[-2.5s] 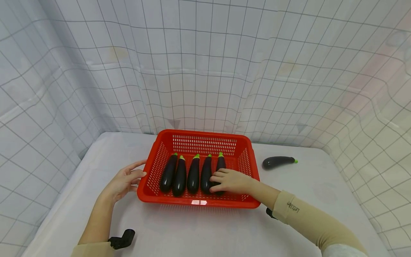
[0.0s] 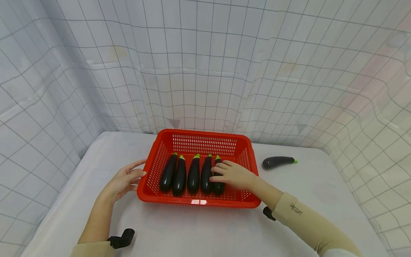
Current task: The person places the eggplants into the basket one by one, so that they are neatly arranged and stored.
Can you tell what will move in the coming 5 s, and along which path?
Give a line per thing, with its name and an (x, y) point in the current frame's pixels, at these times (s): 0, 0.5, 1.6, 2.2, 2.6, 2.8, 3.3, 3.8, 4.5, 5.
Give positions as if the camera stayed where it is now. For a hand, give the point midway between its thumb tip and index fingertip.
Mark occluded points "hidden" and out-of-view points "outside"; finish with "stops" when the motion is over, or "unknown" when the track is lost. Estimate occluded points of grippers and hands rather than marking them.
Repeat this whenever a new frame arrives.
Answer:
right hand: (211, 182) (216, 169) (251, 152) (258, 159) (260, 163) stops

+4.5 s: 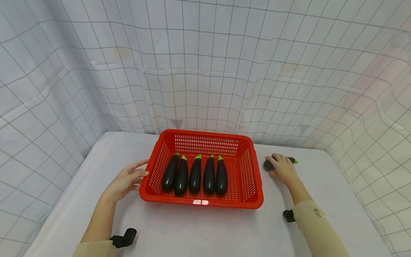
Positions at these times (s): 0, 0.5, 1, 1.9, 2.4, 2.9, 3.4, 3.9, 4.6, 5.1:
dark purple eggplant with green stem: (279, 162) (278, 160) (276, 153) (269, 143) (261, 144) (250, 152) (241, 159) (236, 162) (230, 170) (231, 173)
right hand: (261, 165) (261, 163) (258, 159) (254, 151) (245, 156) (238, 163) (230, 174) (226, 178) (221, 186) (221, 188)

